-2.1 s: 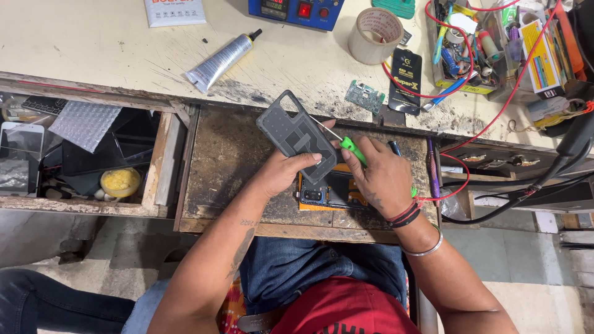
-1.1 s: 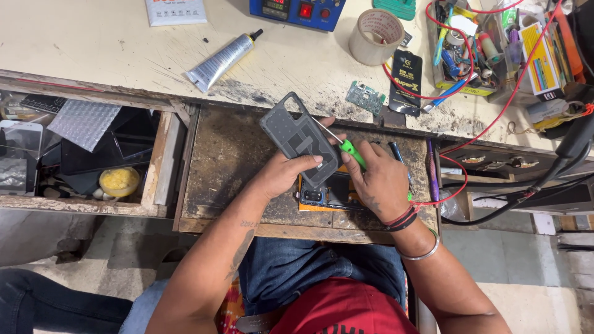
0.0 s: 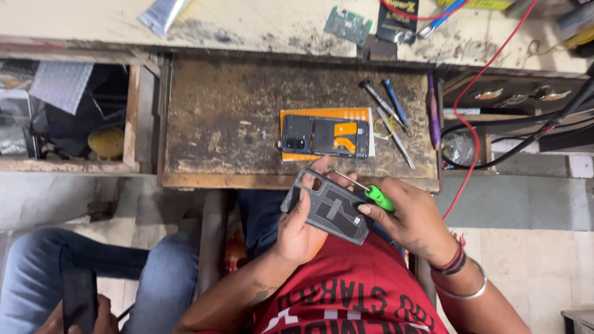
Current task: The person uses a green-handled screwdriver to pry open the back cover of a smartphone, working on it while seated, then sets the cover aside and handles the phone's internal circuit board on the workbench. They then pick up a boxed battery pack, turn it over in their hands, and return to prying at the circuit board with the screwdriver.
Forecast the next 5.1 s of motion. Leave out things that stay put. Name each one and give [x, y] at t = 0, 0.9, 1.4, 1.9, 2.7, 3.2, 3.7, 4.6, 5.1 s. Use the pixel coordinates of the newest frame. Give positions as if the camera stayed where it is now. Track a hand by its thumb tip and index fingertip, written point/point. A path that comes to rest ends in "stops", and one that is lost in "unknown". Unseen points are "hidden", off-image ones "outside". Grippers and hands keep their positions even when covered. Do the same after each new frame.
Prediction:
dark grey phone back cover: [329, 207] [326, 231] stops
green-handled screwdriver with red cord: [381, 199] [359, 223] [361, 222] [361, 222] [361, 222] [359, 221] stops
left hand: [301, 190]/[328, 158] [298, 230]/[323, 201] [302, 229]/[328, 202] [301, 230]/[327, 201] [300, 229]/[328, 204] [298, 226]/[327, 201] [299, 228]/[328, 201] [301, 225]/[328, 200] [301, 222]/[326, 203]
right hand: [361, 210]/[365, 183] [343, 226]/[346, 207] [346, 224]/[349, 206] [345, 225]/[349, 207] [344, 225]/[351, 210] [343, 223]/[347, 205] stops

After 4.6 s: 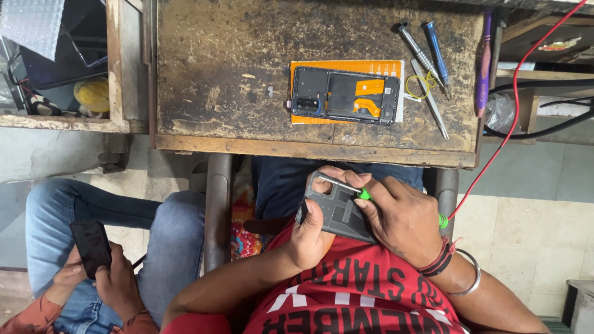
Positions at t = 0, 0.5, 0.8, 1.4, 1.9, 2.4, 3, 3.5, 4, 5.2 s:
left hand: [309, 205]/[343, 175] [309, 200]/[340, 178] [309, 199]/[340, 177] [310, 199]/[340, 178] [305, 202]/[342, 175] [310, 200]/[340, 179] [310, 200]/[343, 177] [309, 198]/[341, 178] [307, 195]/[341, 179] [306, 193]/[341, 176]

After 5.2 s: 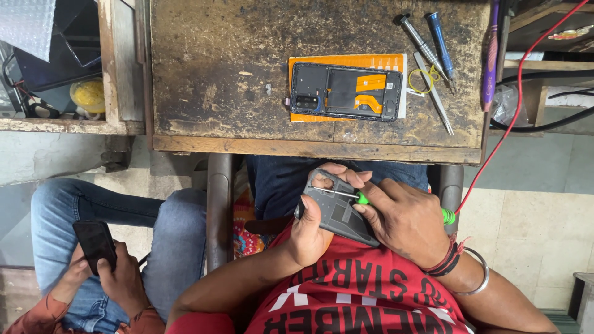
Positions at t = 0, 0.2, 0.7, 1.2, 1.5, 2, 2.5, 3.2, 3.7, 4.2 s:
left hand: [306, 194]/[342, 175] [308, 196]/[341, 176] [307, 196]/[342, 175] [307, 193]/[342, 172] [308, 195]/[343, 172] [300, 195]/[339, 164] [293, 200]/[333, 167] stops
right hand: [355, 207]/[362, 188] [355, 205]/[363, 185] [354, 206]/[363, 188] [354, 206]/[362, 186] [354, 204]/[363, 187] [361, 203]/[367, 181] [361, 212]/[360, 179] [359, 211]/[359, 176] stops

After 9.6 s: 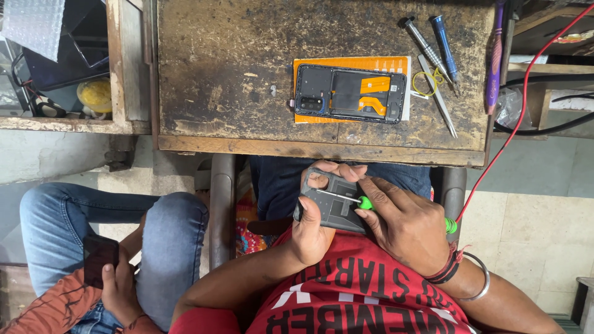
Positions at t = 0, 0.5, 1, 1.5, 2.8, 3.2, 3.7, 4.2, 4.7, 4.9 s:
left hand: [301, 202]/[336, 168] [303, 204]/[337, 170] [303, 203]/[337, 169] [304, 203]/[338, 170] [294, 195]/[332, 163] stops

